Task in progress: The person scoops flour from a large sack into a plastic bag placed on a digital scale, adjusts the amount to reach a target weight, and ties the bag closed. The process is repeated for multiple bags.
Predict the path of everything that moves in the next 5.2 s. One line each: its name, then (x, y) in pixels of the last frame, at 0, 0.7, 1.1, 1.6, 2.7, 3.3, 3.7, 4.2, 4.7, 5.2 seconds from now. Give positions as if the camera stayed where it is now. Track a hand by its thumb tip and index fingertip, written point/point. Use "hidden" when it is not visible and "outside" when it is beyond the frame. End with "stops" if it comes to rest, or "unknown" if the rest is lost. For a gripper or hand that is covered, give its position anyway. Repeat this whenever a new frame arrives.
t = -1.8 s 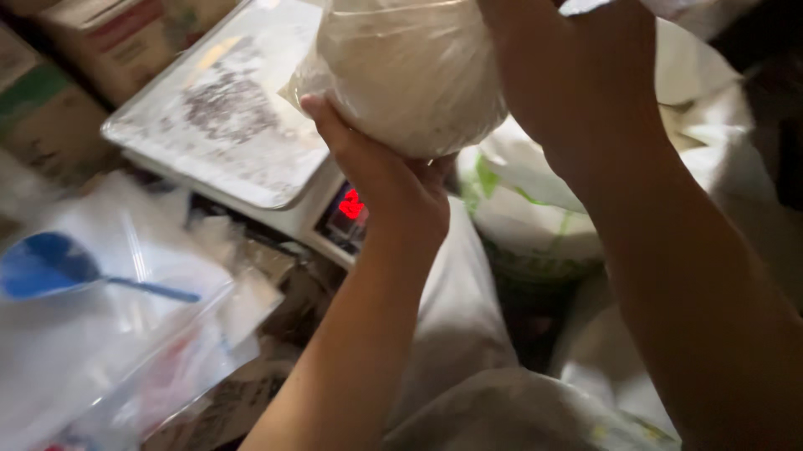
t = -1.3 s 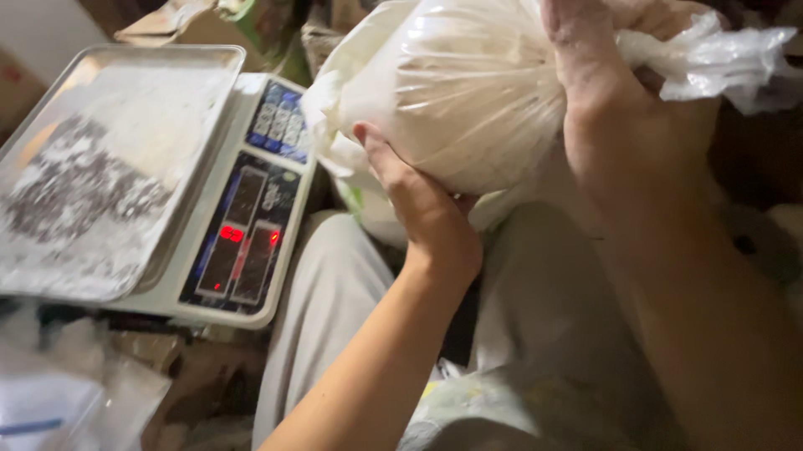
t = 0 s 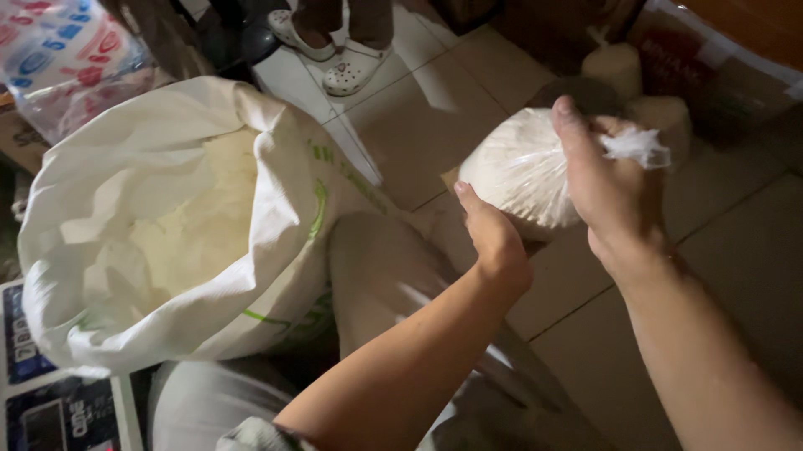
tied plastic bag of flour: (527, 169) (572, 235) (602, 244) (649, 163) (655, 169) hidden hidden hidden hidden hidden
left hand: (458, 185)/(480, 197) (549, 251)/(547, 219) (558, 261)/(586, 230) (652, 182)/(631, 185) (471, 157)/(470, 152) (266, 269)/(262, 231) (136, 402)/(133, 356) outside outside outside
right hand: (563, 108)/(557, 144) (579, 208)/(579, 231) (616, 222)/(609, 229) (646, 144)/(642, 154) (484, 164)/(471, 165) (296, 238)/(293, 242) (111, 393)/(129, 389) outside outside outside

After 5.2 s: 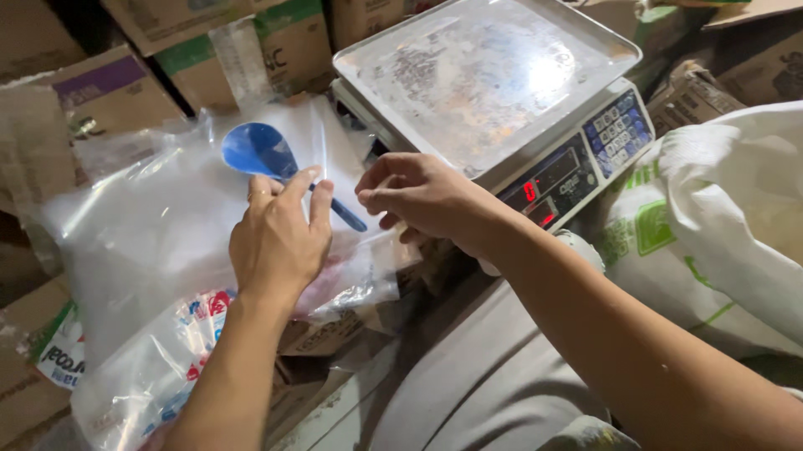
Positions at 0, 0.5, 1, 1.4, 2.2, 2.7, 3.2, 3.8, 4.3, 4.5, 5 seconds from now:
blue plastic scoop: (271, 160) (216, 160) (195, 163) (210, 154) (260, 154) stops
clear plastic bag: hidden (289, 181) (284, 161) (381, 94) (492, 159) (509, 175) (497, 177) (495, 162) (481, 169) (467, 176) (487, 158)
left hand: (326, 186)/(313, 172) (240, 198)/(233, 190) (232, 209)/(228, 194) (255, 205)/(227, 199) (413, 176)/(370, 163) (445, 178)/(451, 187) (480, 159)/(469, 181) (463, 135)/(478, 145) (458, 137)/(474, 140) (423, 131)/(422, 153) (516, 163)/(450, 154)
right hand: (364, 196)/(365, 199) (297, 194)/(327, 159) (329, 170)/(330, 132) (417, 115)/(419, 63) (589, 136)/(609, 106) (601, 166)/(627, 136) (526, 151)/(523, 123) (498, 159)/(495, 155) (503, 171)/(480, 180) (510, 170)/(498, 183) (482, 185)/(487, 192)

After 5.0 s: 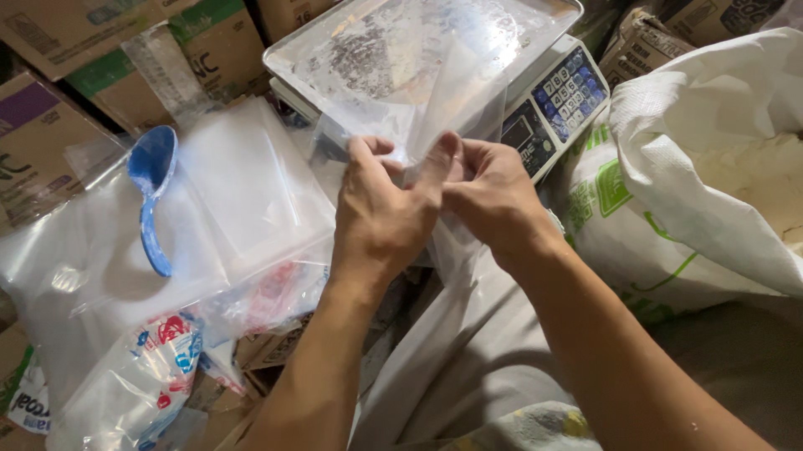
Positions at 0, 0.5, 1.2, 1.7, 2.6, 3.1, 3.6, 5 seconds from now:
clear plastic bag: (420, 144) (430, 163) (425, 154) (431, 182) (434, 201) (484, 165) (454, 177) (553, 211)
left hand: (447, 146)/(385, 144) (371, 148)/(396, 156) (416, 140)/(421, 159) (368, 175)/(391, 180) (338, 164)/(325, 172) (478, 196)/(388, 144) (431, 164)/(401, 118) (524, 201)/(549, 126)
right hand: (419, 172)/(427, 179) (434, 162)/(434, 182) (445, 163)/(464, 122) (496, 140)/(460, 145) (528, 136)/(477, 113) (631, 60)/(578, 52) (475, 176)/(461, 167) (519, 256)/(508, 201)

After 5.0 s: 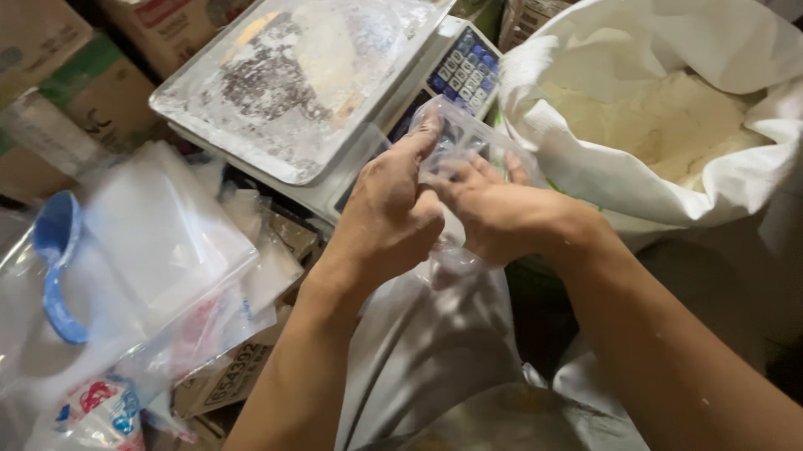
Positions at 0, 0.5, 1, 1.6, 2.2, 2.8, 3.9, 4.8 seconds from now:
clear plastic bag: (458, 194) (440, 196) (439, 211) (444, 194) stops
translucent cut-bottle scoop: hidden hidden hidden (551, 140) (559, 150) (563, 151) (559, 158) (566, 158)
left hand: (419, 194)/(428, 113) (398, 190)/(393, 129) (415, 191)/(403, 132) (428, 179)/(415, 131) (428, 181)/(415, 133) (422, 186)/(418, 137) (419, 189)/(403, 124) (418, 191)/(402, 127)
right hand: (442, 243)/(420, 191) (543, 104)/(580, 92) (491, 215)/(507, 206) (570, 118)/(597, 119) (568, 109)/(615, 102) (583, 138)/(613, 117) (565, 166)/(575, 123) (582, 146)/(584, 124)

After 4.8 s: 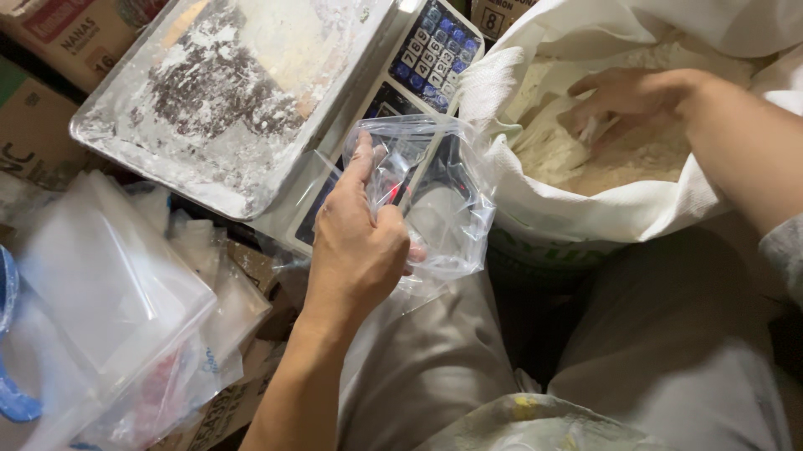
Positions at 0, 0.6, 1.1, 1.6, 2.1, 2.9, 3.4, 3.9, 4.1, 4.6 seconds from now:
clear plastic bag: (414, 209) (414, 209) (413, 210) (410, 211) (418, 212) (451, 161) (472, 120) (476, 146) (466, 154) (450, 189)
translucent cut-bottle scoop: (555, 138) (546, 139) (547, 138) (552, 143) (564, 143) (610, 64) (605, 25) (559, 46) (516, 67) (489, 104)
left hand: (382, 214)/(361, 134) (388, 212)/(363, 138) (385, 212)/(377, 142) (367, 219)/(404, 185) (375, 217)/(409, 182) (460, 62)/(454, 85) (525, 66)/(512, 27) (539, 1)/(551, 24) (489, 36)/(506, 23) (478, 114)/(457, 47)
right hand: (572, 124)/(573, 97) (543, 140)/(588, 62) (550, 153)/(551, 109) (566, 139)/(558, 119) (599, 122)/(578, 119) (687, 31)/(682, 37) outside (526, 1)/outside (505, 39)/outside (464, 102)/(511, 41)

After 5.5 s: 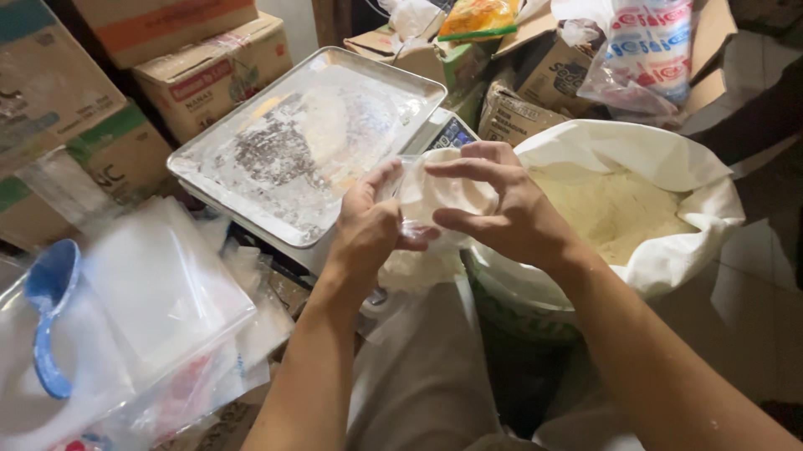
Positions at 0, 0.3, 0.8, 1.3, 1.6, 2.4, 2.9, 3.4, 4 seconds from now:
clear plastic bag: (417, 251) (400, 259) (361, 278) (334, 279) (334, 282) (344, 277) (427, 172) (442, 215) (455, 211)
translucent cut-bottle scoop: (442, 194) (418, 200) (379, 186) (353, 161) (363, 139) (426, 133) (572, 55) (584, 112) (620, 180)
left hand: (396, 212)/(397, 161) (369, 219)/(377, 167) (326, 202)/(336, 157) (278, 199)/(297, 144) (275, 202)/(295, 149) (313, 185)/(323, 132) (395, 123)/(392, 40) (421, 167)/(420, 113) (427, 175)/(418, 115)
right hand: (438, 220)/(434, 169) (405, 241)/(400, 151) (363, 216)/(366, 124) (353, 140)/(360, 81) (388, 106)/(386, 59) (485, 86)/(471, 76) (661, 30)/(605, 6) (665, 95)/(625, 78) (656, 154)/(660, 135)

